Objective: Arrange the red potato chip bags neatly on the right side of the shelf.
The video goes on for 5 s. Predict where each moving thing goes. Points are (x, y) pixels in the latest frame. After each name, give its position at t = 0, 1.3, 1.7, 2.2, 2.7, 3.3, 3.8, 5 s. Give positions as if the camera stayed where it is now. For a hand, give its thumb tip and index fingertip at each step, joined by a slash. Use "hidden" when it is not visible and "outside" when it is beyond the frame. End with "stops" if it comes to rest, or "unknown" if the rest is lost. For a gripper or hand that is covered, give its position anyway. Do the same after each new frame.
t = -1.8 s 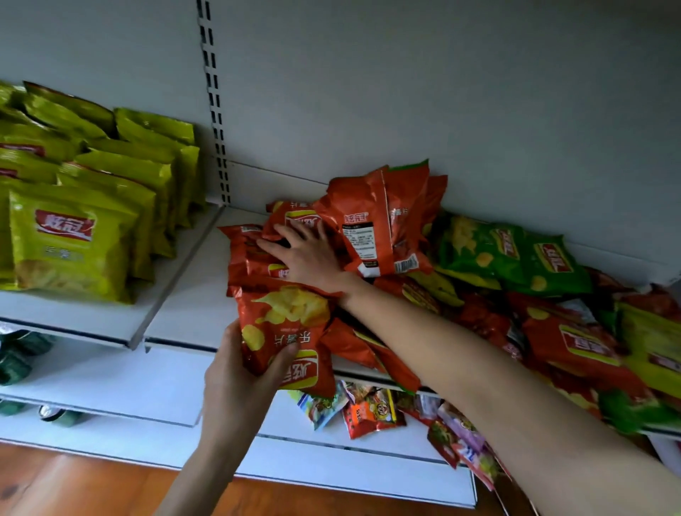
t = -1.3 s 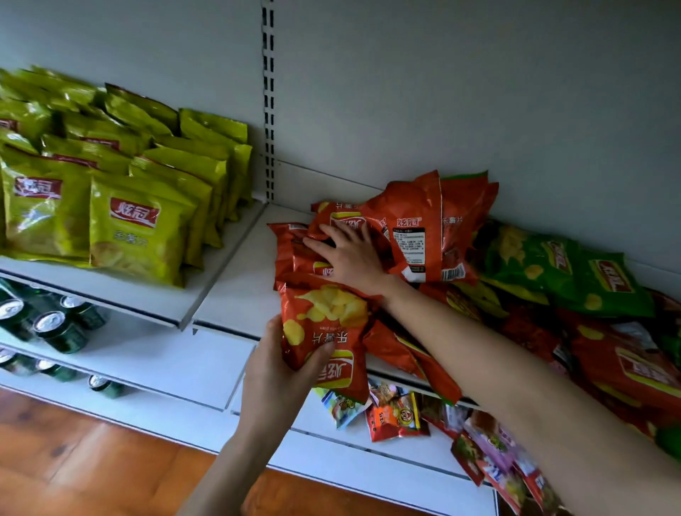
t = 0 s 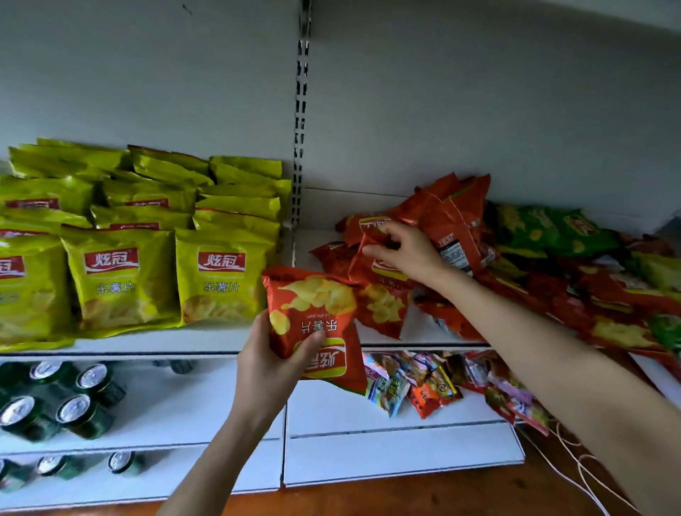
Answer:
red potato chip bag: (316, 325) (257, 251) (285, 223) (328, 295) (328, 300) (322, 294) (326, 281) (360, 303)
red potato chip bag: (381, 285) (321, 275) (370, 136) (328, 192) (337, 204) (320, 179) stops
red potato chip bag: (367, 226) (367, 226) (367, 226) (367, 226) (367, 226) (372, 233) (380, 201) (352, 235)
left hand: (324, 337)/(299, 310) (315, 287)/(270, 260) (318, 234)/(271, 218) (339, 298)/(302, 287) (343, 303)/(301, 292) (327, 296)/(300, 281) (308, 279)/(299, 262) (331, 247)/(353, 257)
right hand: (362, 249)/(367, 240) (345, 197)/(351, 205) (386, 142)/(398, 129) (332, 198)/(341, 181) (346, 195)/(357, 178) (363, 245)/(358, 224) (394, 185)/(396, 182) (380, 180)/(372, 172)

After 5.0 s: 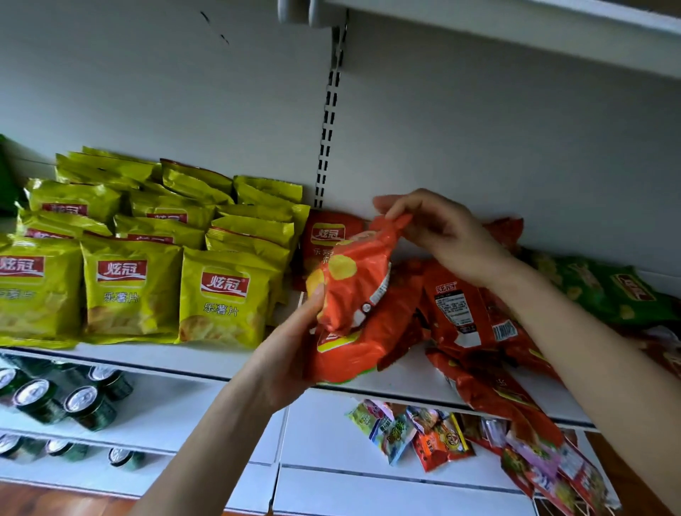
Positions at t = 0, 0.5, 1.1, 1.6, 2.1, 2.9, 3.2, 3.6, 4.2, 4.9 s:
red potato chip bag: (356, 351) (333, 337) (330, 372) (333, 368) (326, 332) (344, 348) (342, 281) (327, 297) (330, 291) (330, 291)
red potato chip bag: (356, 277) (382, 291) (361, 218) (326, 263) (333, 224) stops
red potato chip bag: (408, 335) (408, 335) (408, 335) (408, 335) (408, 335) (408, 335) (408, 335) (408, 335) (391, 277) (419, 221)
left hand: (332, 287)/(357, 298) (341, 304)/(323, 288) (323, 357)/(307, 344) (326, 352)/(309, 336) (307, 330)/(301, 307) (322, 320)/(326, 277) (341, 331)/(335, 291) (340, 328)/(329, 296) (333, 335)/(333, 293) (333, 330)/(337, 287)
right hand: (391, 223)/(381, 216) (405, 272)/(399, 244) (371, 211)/(382, 191) (330, 248)/(335, 227) (338, 265)/(342, 257) (353, 350)/(342, 320) (343, 297)/(353, 276) (382, 233)/(384, 243) (393, 262)/(388, 253) (428, 218)/(421, 214)

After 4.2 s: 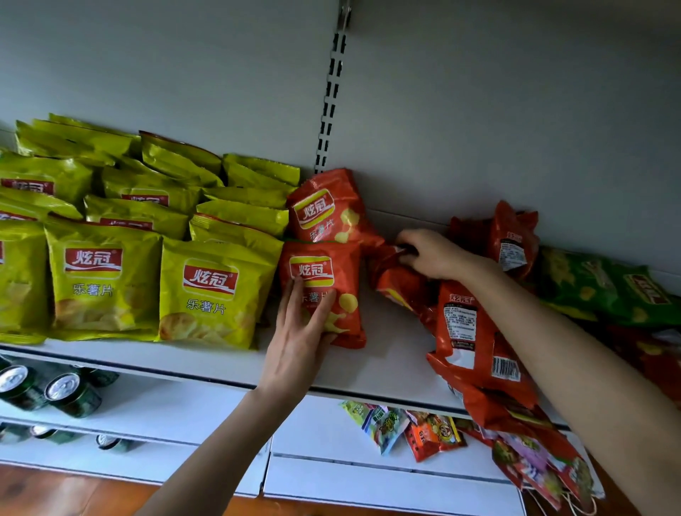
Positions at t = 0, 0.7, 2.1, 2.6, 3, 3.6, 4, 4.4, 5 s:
red potato chip bag: (325, 289) (325, 289) (341, 325) (342, 323) (343, 319) (321, 311) (346, 287) (344, 310) (353, 302)
red potato chip bag: (328, 211) (328, 211) (328, 211) (347, 208) stops
red potato chip bag: (399, 279) (433, 219) (334, 261) (340, 254) (340, 254) (342, 259) (300, 248) (300, 248) hidden
left hand: (330, 332)/(331, 288) (330, 326)/(335, 281) (344, 314)/(334, 289) (346, 313)/(334, 286) (340, 308)/(333, 284) (324, 311)/(309, 272) (358, 318)/(304, 246) (302, 331)/(306, 297) (311, 300)/(280, 272)
right hand: (396, 255)/(391, 244) (438, 209)/(430, 204) (353, 228)/(362, 227) (371, 201)/(388, 195) (381, 203)/(398, 191) (365, 215)/(370, 219) (372, 269)/(366, 259) (412, 273)/(396, 268) (379, 288)/(381, 275)

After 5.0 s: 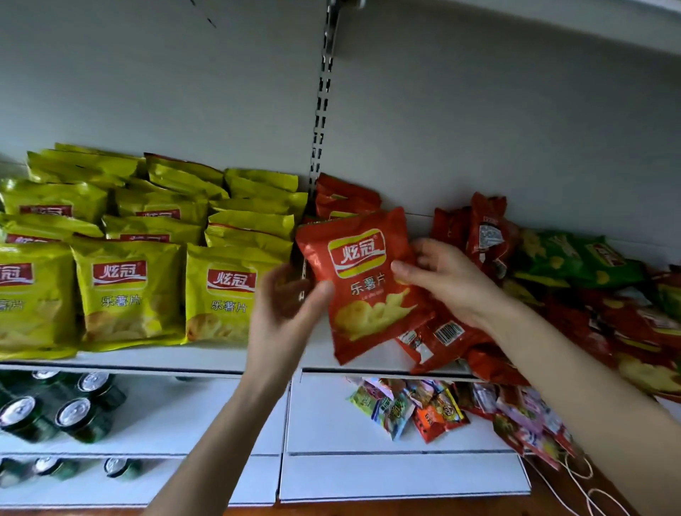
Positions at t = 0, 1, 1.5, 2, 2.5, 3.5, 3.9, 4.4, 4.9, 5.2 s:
red potato chip bag: (365, 282) (363, 228) stops
red potato chip bag: (438, 338) (431, 320) (455, 286) (481, 301) (556, 273) (388, 277) (407, 277) stops
red potato chip bag: (411, 255) (411, 255) (411, 255) (411, 255) (411, 255) (411, 255) (411, 257) (488, 232) (458, 270) (427, 288)
left hand: (334, 279)/(301, 261) (337, 303)/(345, 272) (432, 288)/(413, 273) (450, 312)/(437, 280) (431, 268)/(427, 263) (333, 334)/(344, 305) (328, 333)/(342, 306) (360, 325)/(351, 298) (372, 284)/(362, 274) (356, 322)/(342, 307)
right hand: (386, 268)/(386, 258) (422, 288)/(448, 272) (450, 272)/(457, 256) (478, 251)/(471, 251) (476, 310)/(486, 280) (354, 270)/(371, 247) (415, 265)/(415, 245) (507, 197)/(500, 194) (479, 218)/(474, 217) (426, 290)/(439, 235)

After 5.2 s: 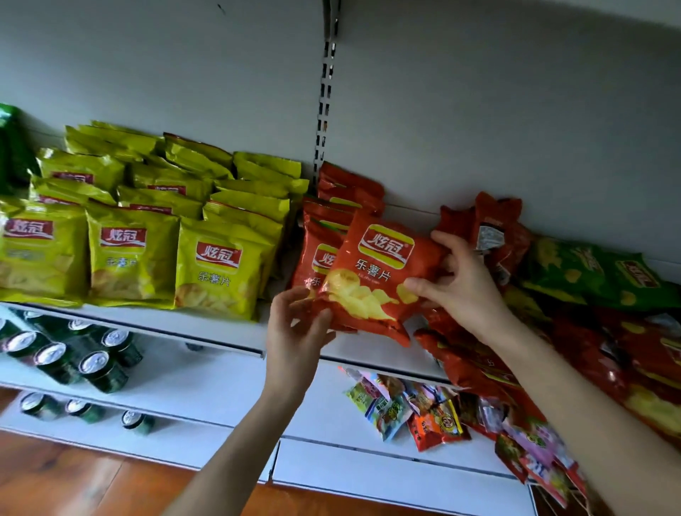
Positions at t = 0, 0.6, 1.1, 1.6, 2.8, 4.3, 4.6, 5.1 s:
red potato chip bag: (378, 275) (334, 275) (330, 271) (339, 246) stops
red potato chip bag: (498, 234) (498, 234) (498, 234) (495, 232) (410, 229) (205, 297) (166, 338) (177, 363)
red potato chip bag: (447, 275) (447, 275) (447, 275) (447, 275) (448, 275) (295, 312) (354, 277) (320, 290)
left hand: (326, 307)/(311, 290) (339, 318)/(335, 311) (342, 320)/(329, 305) (349, 315)/(336, 311) (417, 263)/(378, 232) (247, 342)/(227, 316) (188, 385)/(180, 356) (178, 415)/(182, 381)
right hand: (400, 284)/(425, 230) (349, 277)/(369, 241) (354, 250)/(363, 226) (478, 227)/(492, 223) (460, 269)/(452, 265) (304, 348)/(330, 309) (351, 307)/(388, 277) (322, 318)/(360, 286)

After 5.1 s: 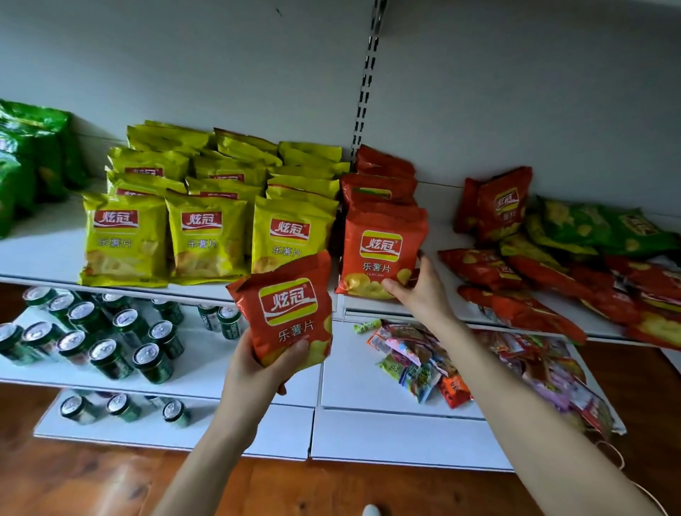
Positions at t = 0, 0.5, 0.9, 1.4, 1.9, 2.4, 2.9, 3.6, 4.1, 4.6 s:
red potato chip bag: (287, 314) (359, 272) (468, 258) (495, 182) (446, 201) stops
red potato chip bag: (481, 267) (481, 267) (481, 267) (481, 267) (481, 267) (476, 261) (553, 178) (528, 249) (523, 274) (534, 257)
red potato chip bag: (521, 312) (521, 312) (521, 312) (521, 312) (521, 312) (523, 305) (486, 298) (477, 240) (488, 243) (546, 322)
left hand: (307, 348)/(291, 329) (379, 305)/(361, 289) (463, 276)/(426, 225) (551, 302)/(500, 257) (536, 297)/(496, 278) (519, 297)/(504, 290) (465, 289)/(478, 272) (534, 290)/(483, 254) (529, 309)/(495, 271) (564, 276)/(521, 263)
right hand: (383, 279)/(410, 250) (393, 303)/(395, 272) (505, 257)/(510, 223) (510, 167)/(522, 150) (452, 187)/(461, 166) (496, 269)/(484, 257) (591, 165)/(585, 157) (556, 226)/(557, 212) (569, 251)/(560, 255) (557, 229)/(550, 213)

